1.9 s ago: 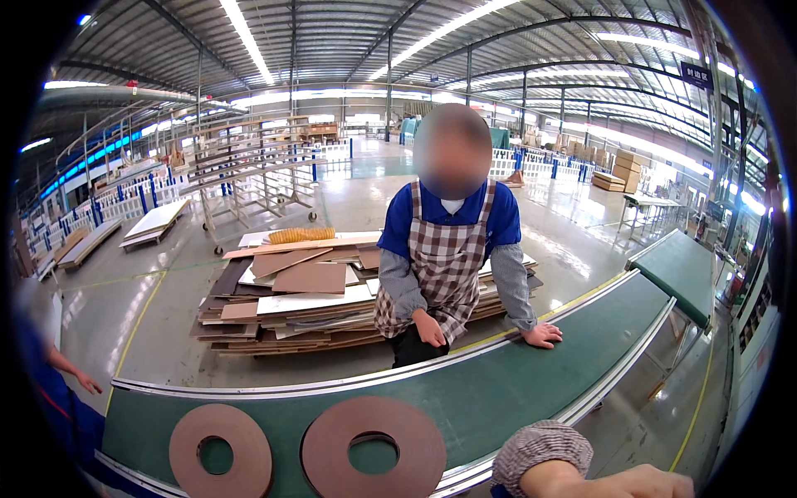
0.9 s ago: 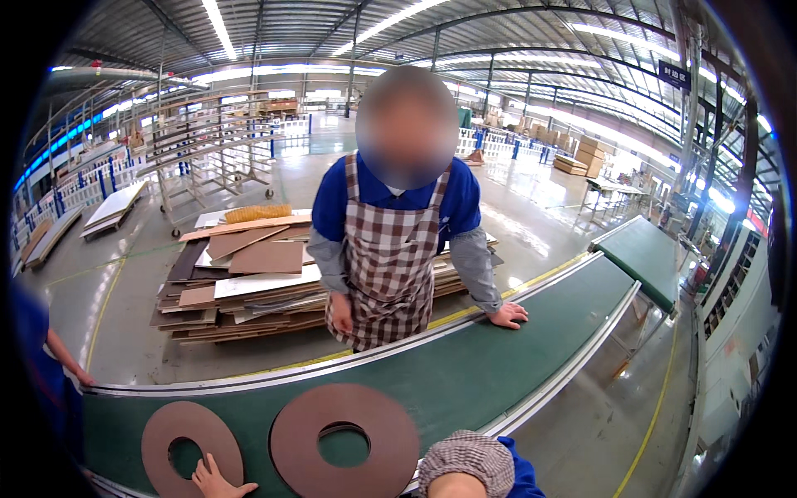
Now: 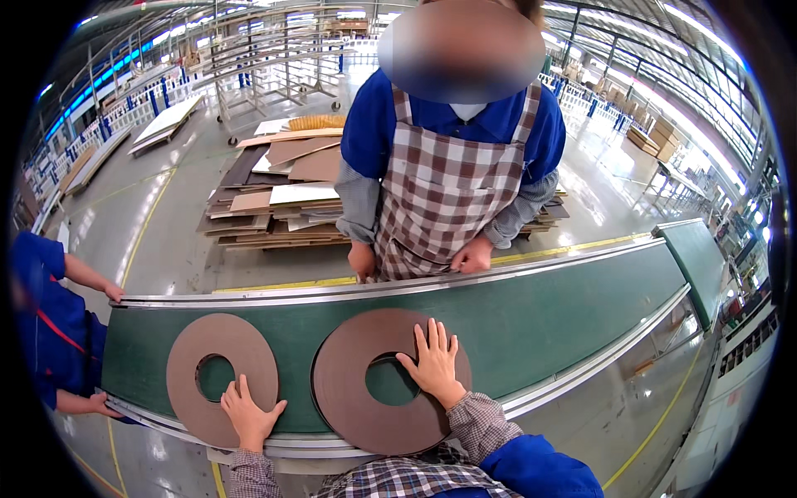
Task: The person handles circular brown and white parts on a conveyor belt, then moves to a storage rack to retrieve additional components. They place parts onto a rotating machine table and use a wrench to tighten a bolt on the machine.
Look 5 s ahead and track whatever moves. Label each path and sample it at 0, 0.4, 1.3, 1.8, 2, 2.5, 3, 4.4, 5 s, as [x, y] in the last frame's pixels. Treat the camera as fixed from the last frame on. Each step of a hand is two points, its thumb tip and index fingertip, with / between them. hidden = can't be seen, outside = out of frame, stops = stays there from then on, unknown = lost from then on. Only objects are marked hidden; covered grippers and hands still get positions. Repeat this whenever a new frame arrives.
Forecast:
dark brown edge banding roll: [392, 380] [420, 378] [418, 378] [409, 377] [405, 376] [398, 373] [392, 374] [414, 371] [413, 372]
left hand: [280, 407]/[240, 380] [308, 411]/[265, 384] [309, 411]/[265, 386] [302, 407]/[258, 383] [299, 405]/[255, 381] [293, 401]/[253, 376] [284, 399]/[249, 372] [391, 367]/[361, 337] [394, 356]/[376, 321]
right hand: [400, 357]/[419, 328] [425, 358]/[444, 329] [408, 359]/[423, 313] [399, 359]/[414, 313] [395, 361]/[410, 312] [384, 357]/[399, 311] [385, 350]/[398, 310] [403, 353]/[417, 309] [404, 355]/[417, 310]

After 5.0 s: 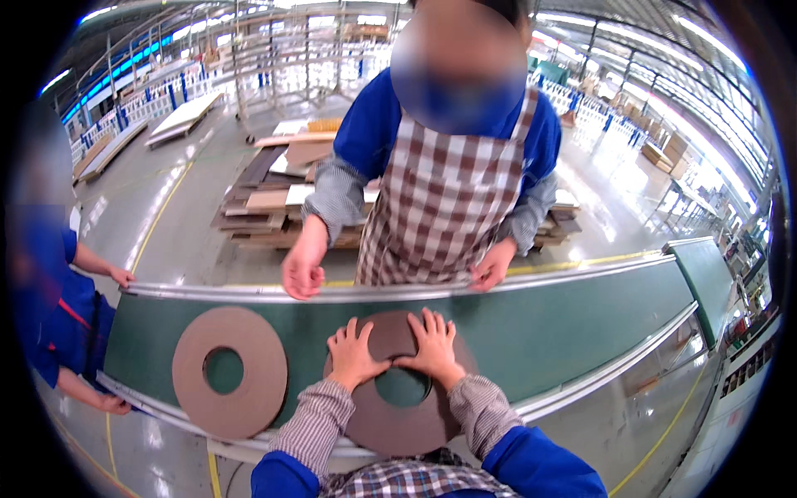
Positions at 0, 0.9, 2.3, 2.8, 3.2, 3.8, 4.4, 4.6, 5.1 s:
dark brown edge banding roll: [402, 381] [401, 380] [399, 380] [398, 381] [398, 377] [395, 379] [389, 380] [384, 379] [370, 377]
left hand: [385, 363]/[369, 326] [390, 360]/[367, 319] [384, 360]/[368, 324] [385, 357]/[366, 323] [388, 357]/[369, 324] [386, 357]/[366, 324] [379, 357]/[360, 326] [374, 358]/[355, 327] [360, 357]/[342, 325]
right hand: [396, 363]/[412, 317] [415, 365]/[411, 317] [397, 357]/[408, 318] [397, 355]/[407, 318] [397, 357]/[419, 315] [396, 357]/[416, 317] [390, 356]/[408, 316] [385, 356]/[403, 317] [371, 355]/[391, 316]

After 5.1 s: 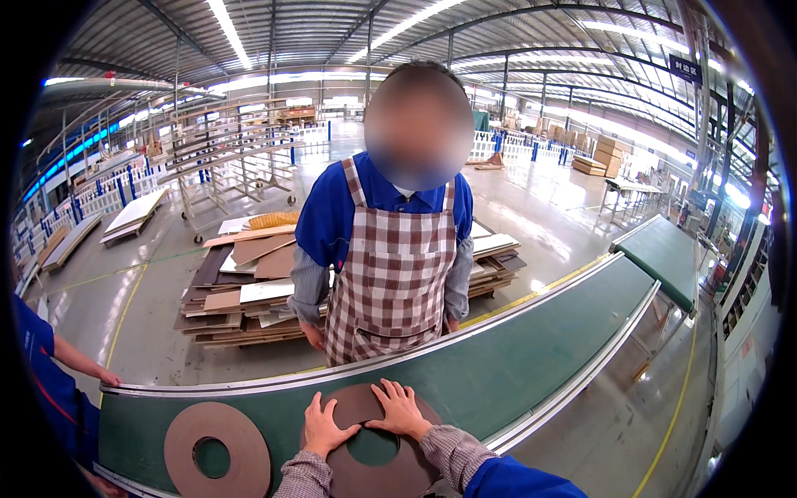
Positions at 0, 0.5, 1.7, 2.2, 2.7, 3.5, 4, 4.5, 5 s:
dark brown edge banding roll: [372, 443] [365, 447] outside outside outside outside outside outside outside
left hand: [358, 427]/[333, 403] [352, 429]/[328, 404] outside/[333, 480] outside/[329, 486] outside/[329, 485] outside/[331, 486] outside/[327, 485] outside/[318, 478] outside/[315, 473]

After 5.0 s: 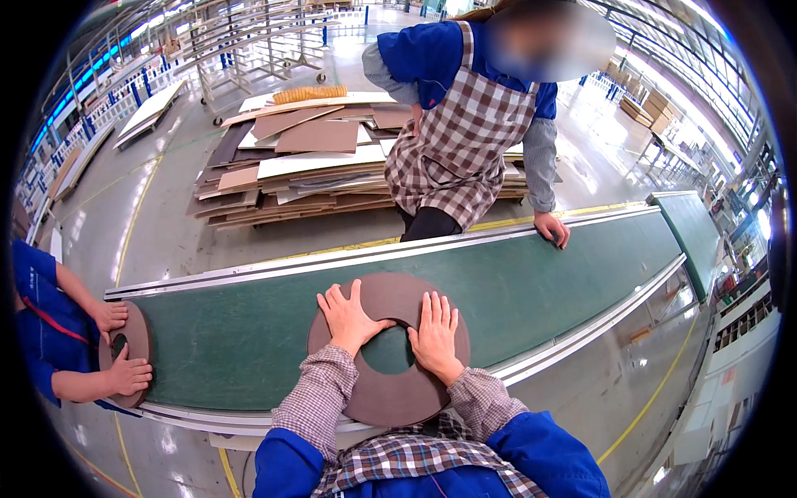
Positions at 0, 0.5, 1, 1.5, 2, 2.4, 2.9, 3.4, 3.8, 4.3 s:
dark brown edge banding roll: [390, 349] [387, 347] [386, 347] [397, 334] [399, 334] [390, 341] stops
left hand: [393, 323]/[356, 283] [391, 321]/[354, 281] [389, 321]/[356, 281] [391, 303]/[367, 273] [375, 292]/[356, 280] [358, 298]/[349, 282] [379, 317]/[356, 282] stops
right hand: [411, 330]/[429, 296] [405, 332]/[427, 297] [393, 324]/[412, 275] [411, 314]/[425, 268] [412, 310]/[424, 266] [402, 317]/[418, 271] [401, 316]/[418, 271] [400, 316]/[417, 271] [399, 316]/[415, 271] [401, 318]/[409, 272]

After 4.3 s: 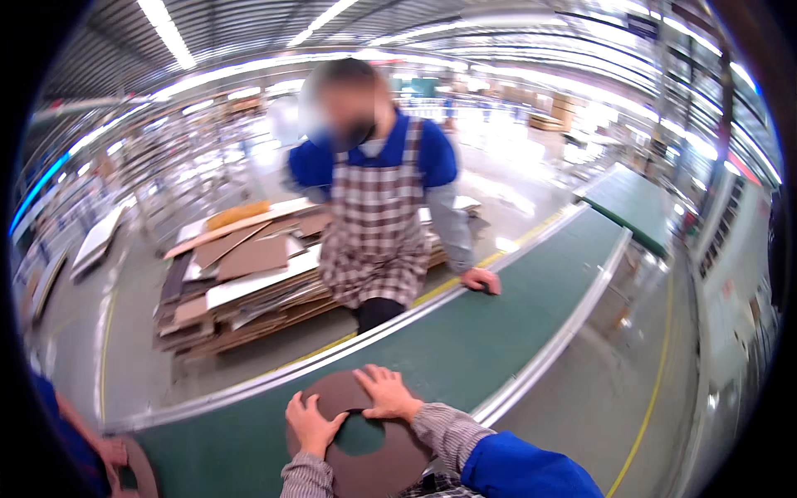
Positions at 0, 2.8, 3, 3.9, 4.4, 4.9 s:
left hand: [341, 416]/[313, 400] [127, 461]/[123, 460] [268, 434]/[252, 424] [337, 429]/[316, 411] [336, 429]/[314, 412] unknown

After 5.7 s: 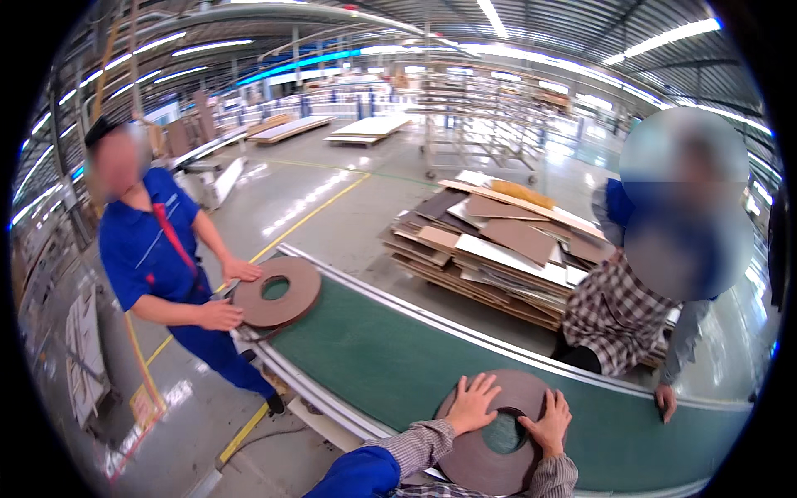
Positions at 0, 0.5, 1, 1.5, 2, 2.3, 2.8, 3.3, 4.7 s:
light brown edge banding roll: [276, 291] [276, 291] [276, 291] [276, 291] [276, 291] [276, 291] [276, 291] [318, 318] [478, 384]
left hand: [494, 413]/[496, 387] [487, 414]/[489, 388] [494, 413]/[488, 387] [500, 412]/[487, 386] [495, 408]/[484, 372] [498, 406]/[490, 368] [321, 347]/[319, 310] [359, 371]/[334, 326] [475, 438]/[472, 396]

